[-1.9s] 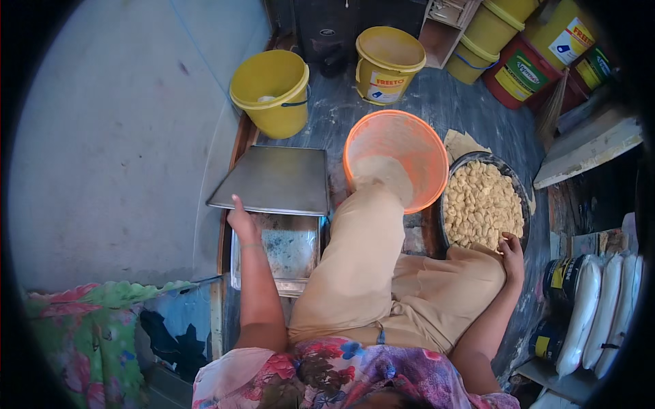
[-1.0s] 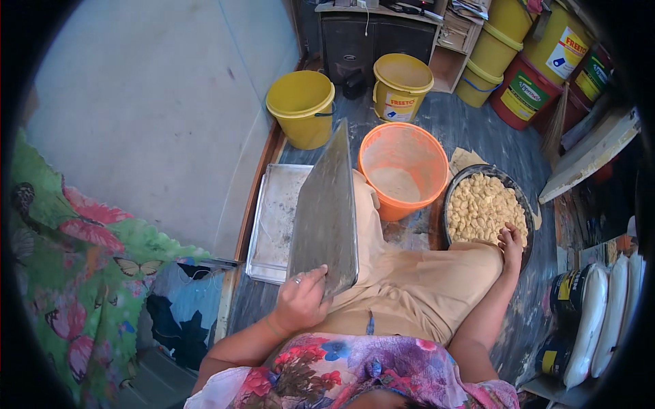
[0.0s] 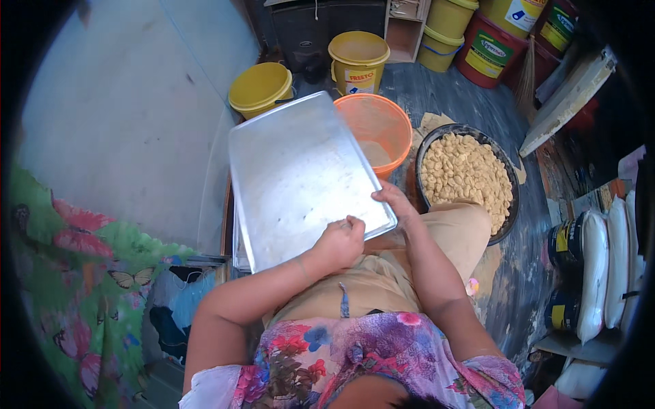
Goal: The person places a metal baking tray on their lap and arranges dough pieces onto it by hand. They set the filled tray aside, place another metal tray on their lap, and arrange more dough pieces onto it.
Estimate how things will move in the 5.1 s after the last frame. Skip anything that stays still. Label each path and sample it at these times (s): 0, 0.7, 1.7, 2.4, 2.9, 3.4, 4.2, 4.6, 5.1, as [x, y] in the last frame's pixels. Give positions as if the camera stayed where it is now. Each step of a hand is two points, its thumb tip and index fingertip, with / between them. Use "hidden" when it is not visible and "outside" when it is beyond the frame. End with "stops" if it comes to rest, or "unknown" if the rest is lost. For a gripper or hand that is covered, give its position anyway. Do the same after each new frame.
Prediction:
metal baking tray: [305, 176] [373, 141] [373, 152] [377, 147] [375, 147] stops
handful of dough pieces: hidden hidden hidden hidden hidden hidden [466, 210] [475, 193] [440, 120]
left hand: [354, 236]/[354, 230] [326, 150]/[315, 137] [331, 151]/[330, 149] [374, 220]/[381, 191] [356, 203]/[368, 183] [367, 197]/[369, 180] [454, 204]/[473, 185] [468, 178]/[476, 172] [433, 120]/[437, 102]
right hand: [373, 194]/[361, 179] [414, 176]/[410, 173] [424, 168]/[415, 170] [430, 192]/[430, 190] [419, 212]/[425, 205] [434, 195]/[436, 190] [454, 213]/[478, 193] [475, 185]/[483, 173] [443, 123]/[448, 102]

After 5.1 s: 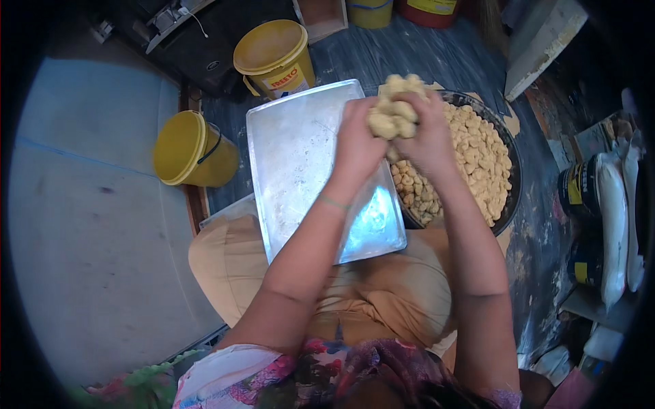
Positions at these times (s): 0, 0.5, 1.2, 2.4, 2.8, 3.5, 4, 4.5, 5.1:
handful of dough pieces: [395, 110] [330, 179] [333, 187] stops
left hand: [382, 131]/[380, 102] [318, 199]/[309, 171] [281, 125]/[280, 123] [286, 114]/[280, 106] [297, 105]/[290, 96] [309, 101]/[308, 95] [286, 107]/[282, 94] [278, 111]/[277, 99] [281, 124]/[277, 116]
right hand: [397, 134]/[397, 99] [330, 200]/[313, 161] [308, 130]/[308, 122] [325, 109]/[322, 99] [321, 104]/[320, 89] [325, 102]/[326, 87] [320, 104]/[321, 88] [305, 125]/[300, 114] [289, 120]/[293, 109]

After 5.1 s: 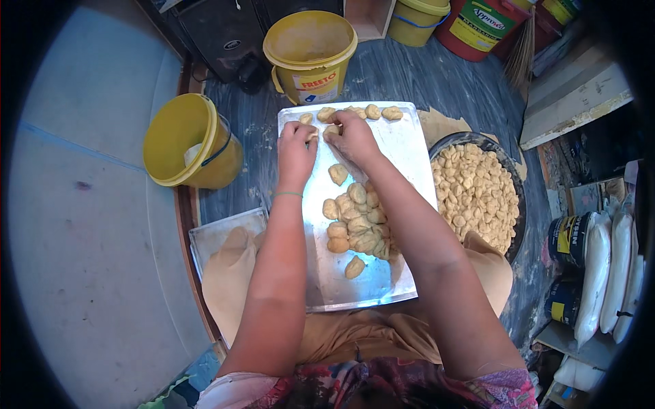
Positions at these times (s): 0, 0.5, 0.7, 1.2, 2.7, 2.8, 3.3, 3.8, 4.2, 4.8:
left hand: [314, 139]/[311, 129] [331, 137]/[330, 122] [331, 137]/[329, 123] [342, 139]/[339, 124] [351, 155]/[348, 143] [343, 177]/[340, 168] [305, 145]/[303, 141] [323, 146]/[324, 134] [345, 150]/[348, 141] [361, 152]/[362, 144]
right hand: [327, 136]/[333, 125] [354, 145]/[352, 133] [357, 123]/[354, 110] [357, 172]/[356, 156] [391, 137]/[390, 123] [376, 165]/[374, 149] [330, 154]/[333, 145] [355, 152]/[360, 141] [353, 164]/[356, 152] [381, 176]/[380, 163]

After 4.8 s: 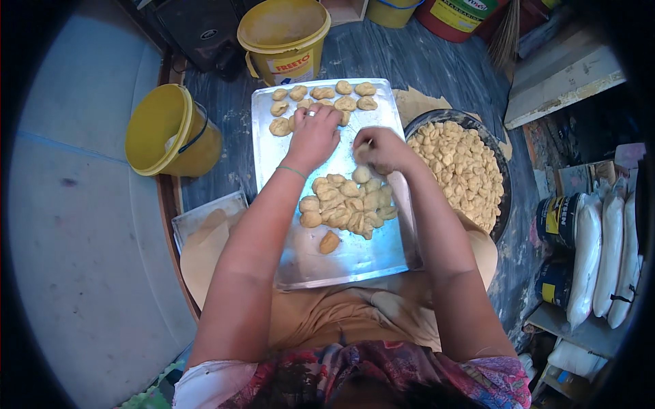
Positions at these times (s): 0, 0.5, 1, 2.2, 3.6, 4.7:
left hand: [338, 128]/[339, 120] [339, 168]/[341, 157] [288, 142]/[283, 136] [319, 141]/[313, 125] [316, 215]/[315, 200] [294, 148]/[285, 130]
right hand: [359, 151]/[359, 139] [375, 162]/[371, 140] [311, 150]/[310, 134] [347, 143]/[355, 131] [359, 141]/[355, 124] [313, 145]/[307, 131]

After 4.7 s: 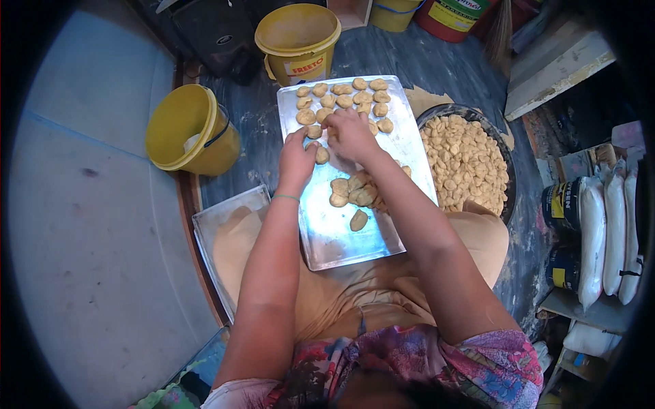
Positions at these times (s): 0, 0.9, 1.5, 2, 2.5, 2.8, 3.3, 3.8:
left hand: [316, 140]/[307, 125] [324, 157]/[326, 149] [325, 151]/[327, 139] [340, 147]/[339, 136] [350, 150]/[355, 139] [370, 145]/[372, 139] [361, 167]/[358, 154] [343, 198]/[336, 186]
right hand: [333, 137]/[327, 125] [356, 146]/[353, 139] [374, 169]/[365, 155] [357, 184]/[355, 170] [367, 157]/[370, 143] [389, 154]/[386, 142] [386, 136]/[386, 127] [375, 115]/[382, 103]

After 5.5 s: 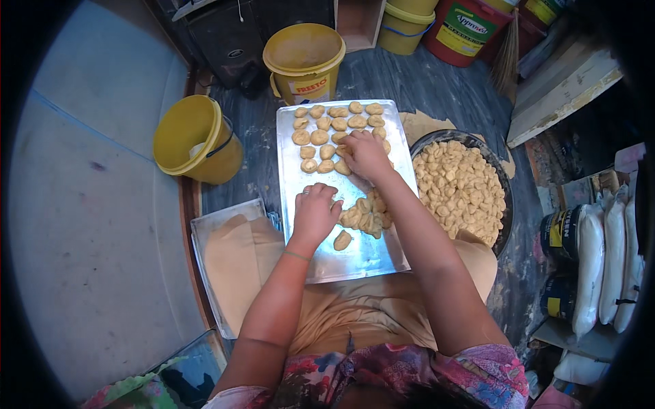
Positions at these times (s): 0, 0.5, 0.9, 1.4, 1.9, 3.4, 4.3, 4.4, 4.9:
left hand: [338, 203]/[334, 192] [331, 194]/[326, 183] [323, 193]/[315, 176] [327, 214]/[324, 192] [301, 189]/[298, 177] [362, 184]/[365, 175] [310, 205]/[309, 196] [306, 206]/[305, 198] [304, 199]/[302, 188]
right hand: [344, 154]/[343, 145] [327, 156]/[325, 143] [323, 168]/[324, 159] [336, 210]/[328, 196] [341, 186]/[339, 174] [379, 177]/[384, 170] [383, 176]/[388, 161] [381, 163]/[388, 147] [357, 234]/[355, 215]

